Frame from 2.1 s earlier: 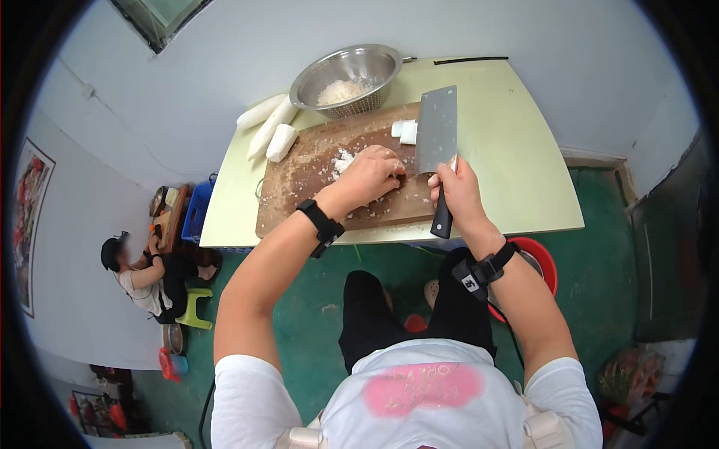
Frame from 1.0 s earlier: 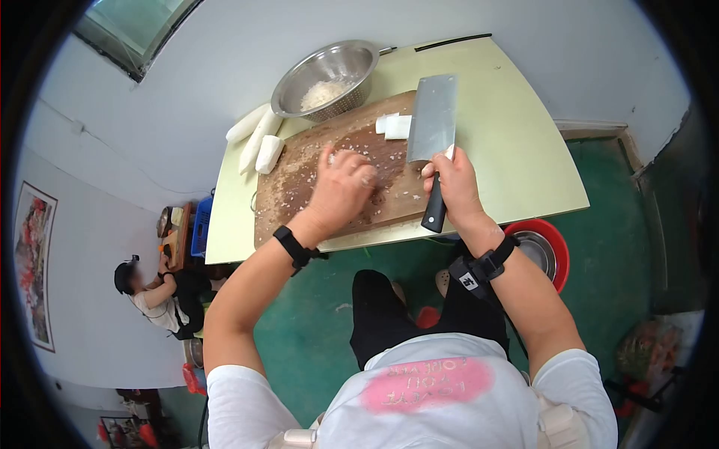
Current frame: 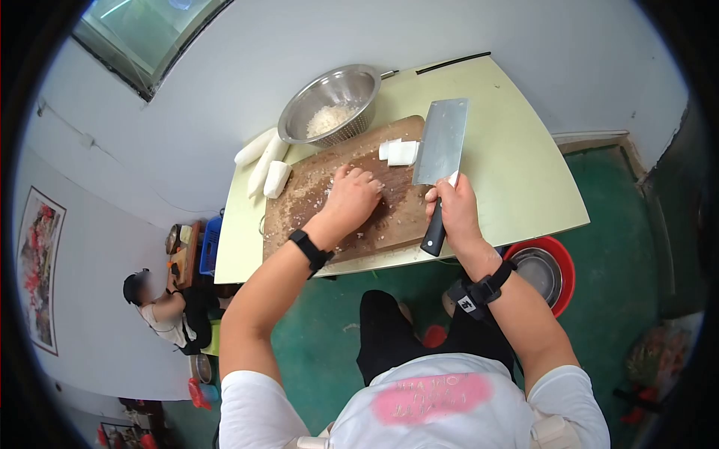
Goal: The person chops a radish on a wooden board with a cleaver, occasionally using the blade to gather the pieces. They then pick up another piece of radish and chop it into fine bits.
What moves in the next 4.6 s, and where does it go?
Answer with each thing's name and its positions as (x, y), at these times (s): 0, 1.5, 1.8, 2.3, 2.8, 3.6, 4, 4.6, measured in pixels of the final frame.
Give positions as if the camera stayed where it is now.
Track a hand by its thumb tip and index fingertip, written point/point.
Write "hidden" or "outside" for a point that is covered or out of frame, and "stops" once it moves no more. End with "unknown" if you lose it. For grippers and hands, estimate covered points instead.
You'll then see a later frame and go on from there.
steel cleaver with black handle: (440, 152) (445, 149) (443, 153) (420, 153) (326, 208) (344, 199) (422, 162) (461, 146)
broad white radish slice: (402, 153) (402, 157) (351, 159) (327, 232) (331, 231) (331, 229) (328, 233) (411, 156)
left hand: (374, 197)/(375, 189) (393, 145)/(389, 143) (337, 161)/(337, 157) (316, 247)/(317, 240) (328, 245)/(315, 231) (329, 242)/(318, 238) (314, 229)/(309, 233) (400, 157)/(392, 159)
right hand: (440, 181)/(438, 182) (442, 180)/(439, 181) (440, 181)/(438, 182) (430, 185)/(428, 184) (363, 222)/(368, 217) (377, 221)/(380, 217) (440, 186)/(439, 189) (478, 179)/(476, 180)

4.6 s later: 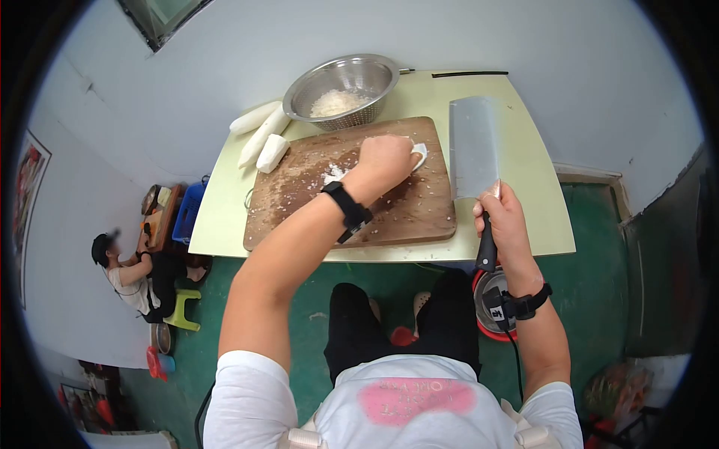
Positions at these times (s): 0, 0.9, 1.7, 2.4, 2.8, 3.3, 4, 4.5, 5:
steel cleaver with black handle: (475, 157) (315, 202) (301, 208) (304, 208) (304, 202) (307, 205) (293, 205) stops
left hand: (409, 155)/(400, 155) (324, 223)/(322, 214) (320, 226)/(319, 216) (322, 226)/(321, 218) (319, 228)/(317, 224) (320, 233)/(324, 218) stops
right hand: (485, 192)/(483, 192) (357, 225)/(360, 218) (351, 228)/(345, 221) (343, 220)/(342, 216) (342, 211)/(341, 209) (343, 218)/(341, 214) (336, 219)/(335, 215) (340, 219)/(340, 217) (335, 219)/(335, 213)

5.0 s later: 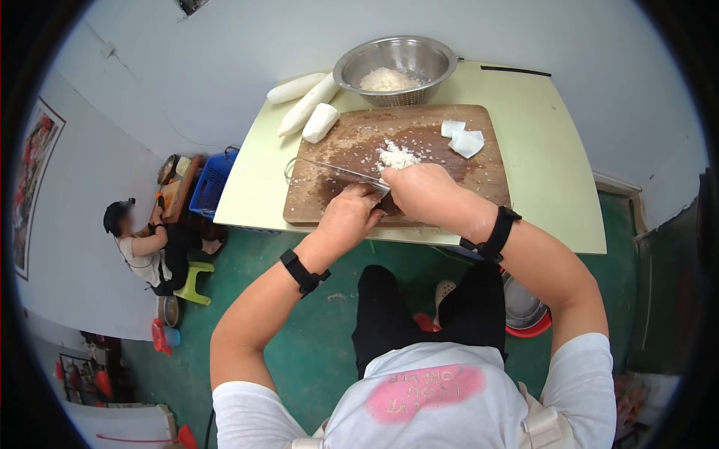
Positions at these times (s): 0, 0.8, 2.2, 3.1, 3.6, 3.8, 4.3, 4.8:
right hand: (399, 194)/(398, 189) (401, 194)/(400, 190) (394, 188)/(393, 182) (399, 192)/(398, 188) (383, 191)/(383, 184) (389, 196)/(389, 186) (379, 193)/(379, 185) (380, 197)/(380, 190)

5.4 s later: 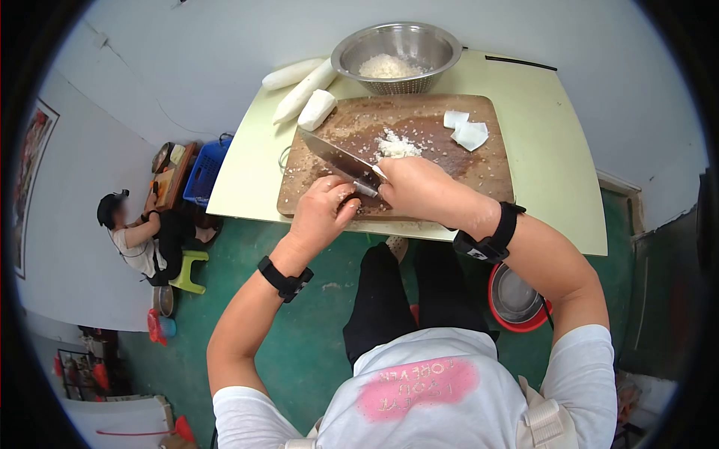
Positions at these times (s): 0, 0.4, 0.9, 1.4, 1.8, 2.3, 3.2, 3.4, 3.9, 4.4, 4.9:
steel cleaver with black handle: (347, 164) (336, 168) (338, 173) (332, 165) (377, 131) (422, 112) (410, 126) (401, 135) (393, 149) (436, 135) (437, 140)
thin white radish piece: (364, 189) (358, 195) (357, 197) (358, 198) (385, 181) (390, 184) hidden hidden hidden (375, 172) (368, 170)
left hand: (354, 202)/(351, 189) (364, 211)/(361, 191) (363, 213)/(359, 194) (367, 215)/(362, 195) (379, 208)/(375, 187) (374, 189)/(390, 175) (341, 131)/(377, 132) (343, 133)/(375, 128) (363, 151)/(376, 151) (365, 139)/(368, 143) (356, 149)/(361, 143)
right hand: (388, 187)/(387, 183) (376, 189)/(375, 184) (380, 195)/(379, 187) (374, 185)/(376, 181) (418, 159)/(417, 159) (453, 152)/(444, 153) (430, 161)/(428, 161) (418, 164)/(415, 165) (413, 175)/(412, 177) (449, 162)/(448, 163) (454, 169)/(451, 171)

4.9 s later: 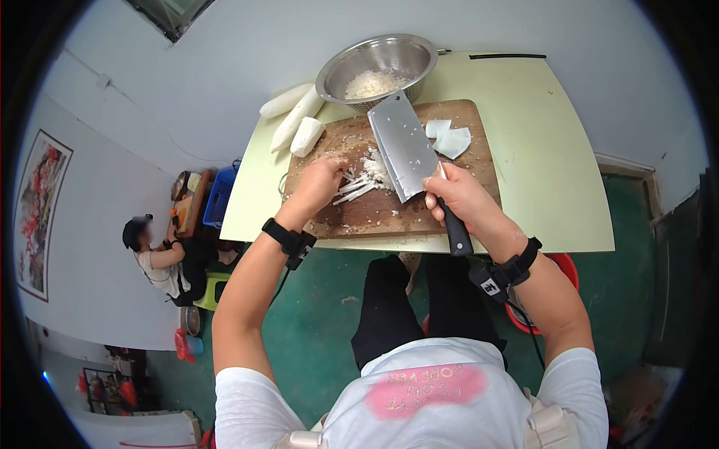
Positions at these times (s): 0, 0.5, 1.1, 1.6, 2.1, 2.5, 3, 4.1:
steel cleaver with black handle: (407, 155) (398, 164) (397, 169) (396, 173) (399, 174) (400, 174) (408, 169) (414, 169)
left hand: (340, 171)/(346, 164) (360, 197)/(356, 184) (339, 205)/(337, 202) (333, 212)/(331, 209) (328, 215)/(326, 214) (313, 205)/(311, 203) (334, 196)/(331, 188) (357, 183)/(351, 176)
right hand: (426, 182)/(425, 183) (417, 197)/(417, 198) unknown

